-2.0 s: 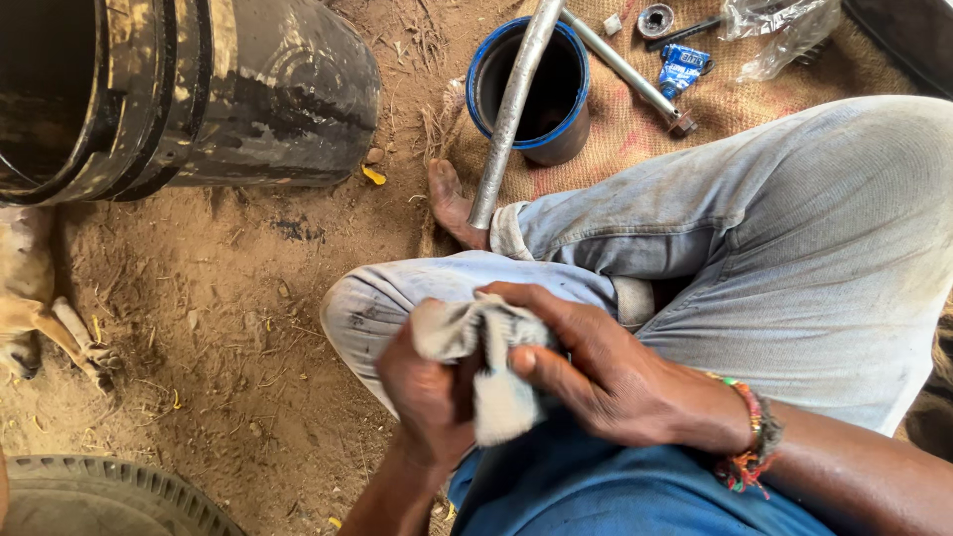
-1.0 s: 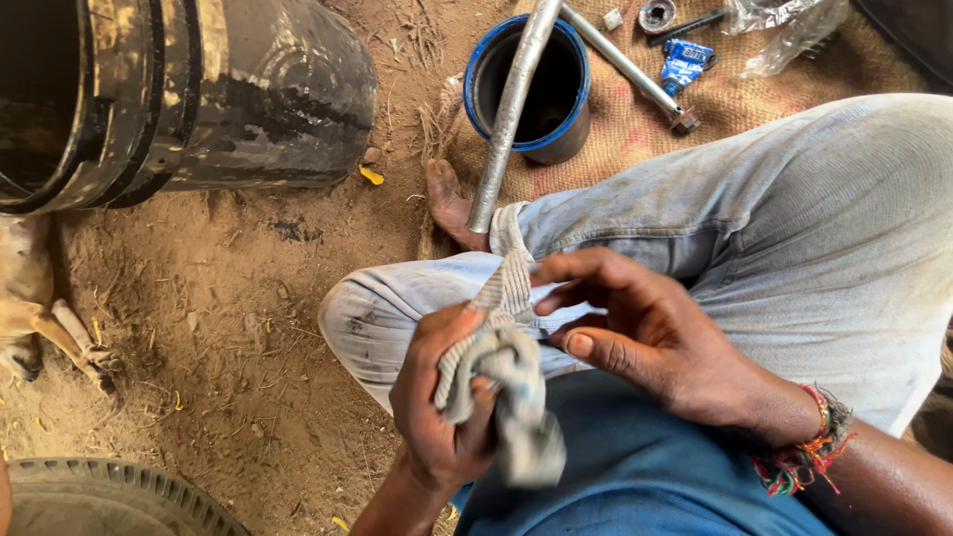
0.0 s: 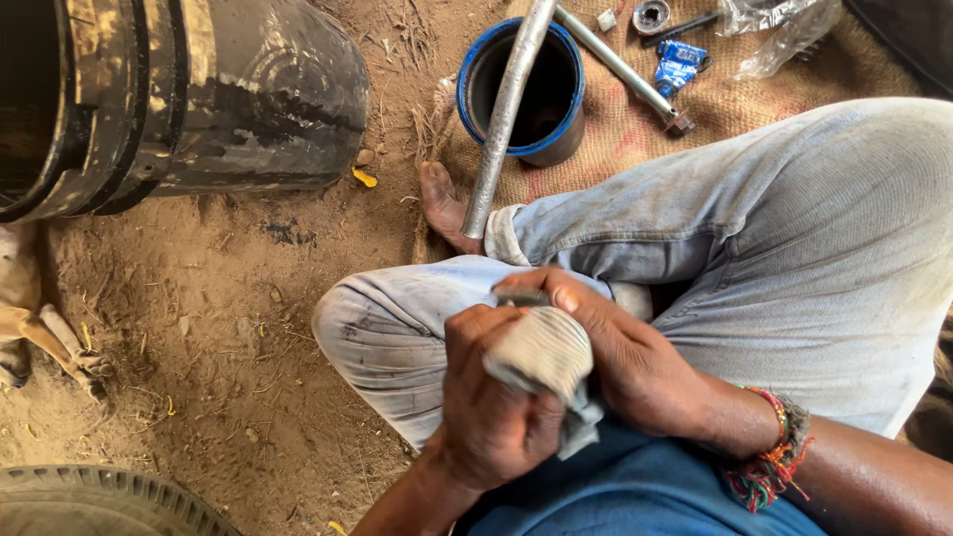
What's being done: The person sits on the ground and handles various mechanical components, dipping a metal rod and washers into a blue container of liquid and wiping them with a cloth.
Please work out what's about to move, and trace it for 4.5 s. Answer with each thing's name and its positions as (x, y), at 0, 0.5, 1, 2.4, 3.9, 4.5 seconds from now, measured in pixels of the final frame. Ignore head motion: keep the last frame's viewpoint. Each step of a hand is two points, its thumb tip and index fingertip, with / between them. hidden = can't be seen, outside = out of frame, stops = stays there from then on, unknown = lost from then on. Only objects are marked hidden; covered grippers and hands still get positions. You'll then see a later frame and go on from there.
light grey cloth rag: (543, 365) (558, 378) (553, 387) (592, 351) (557, 386) (496, 399)
left hand: (575, 386)/(557, 341) (527, 346)/(533, 320) (554, 364)/(533, 348) (556, 386)/(570, 360) (546, 404)/(524, 386) (506, 425)/(482, 397)
right hand: (567, 296)/(509, 293) (546, 336)/(534, 292) (555, 340)/(539, 343) (603, 364)/(590, 351) (576, 379)/(560, 370) (521, 403)/(525, 382)

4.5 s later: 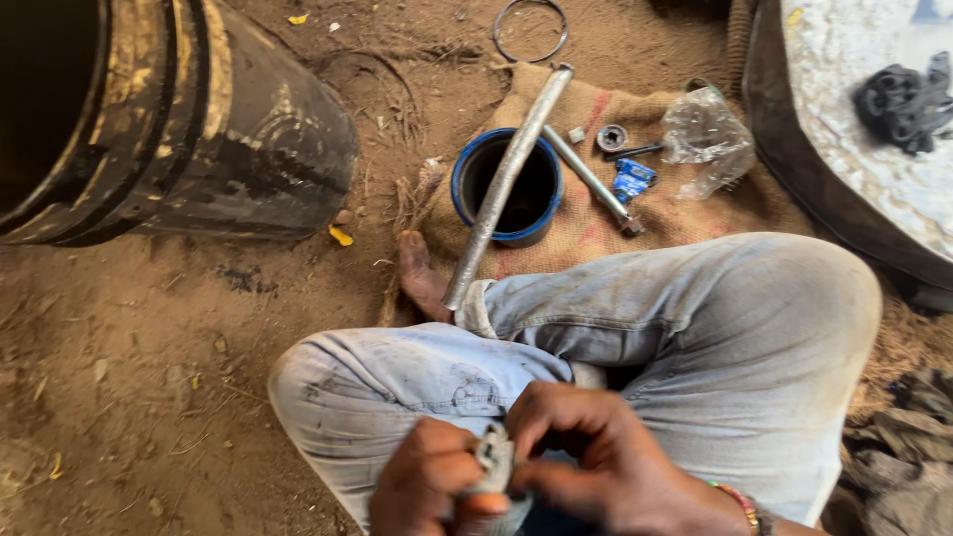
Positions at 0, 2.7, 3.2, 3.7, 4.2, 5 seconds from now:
light grey cloth rag: (493, 469) (360, 348) (424, 416) (494, 506) (514, 525) (403, 438)
dark metal bolt with round flange: (697, 88) (697, 88) (697, 88) (697, 88) (697, 88) (674, 95)
left hand: (505, 497)/(481, 466) (404, 377)/(378, 372) (438, 395)/(411, 386) (510, 526)/(478, 491) outside/(502, 519) (394, 436)/(370, 382)
right hand: (516, 475)/(518, 453) outside outside outside/(644, 516) outside/(496, 497) (644, 86)/(644, 82)

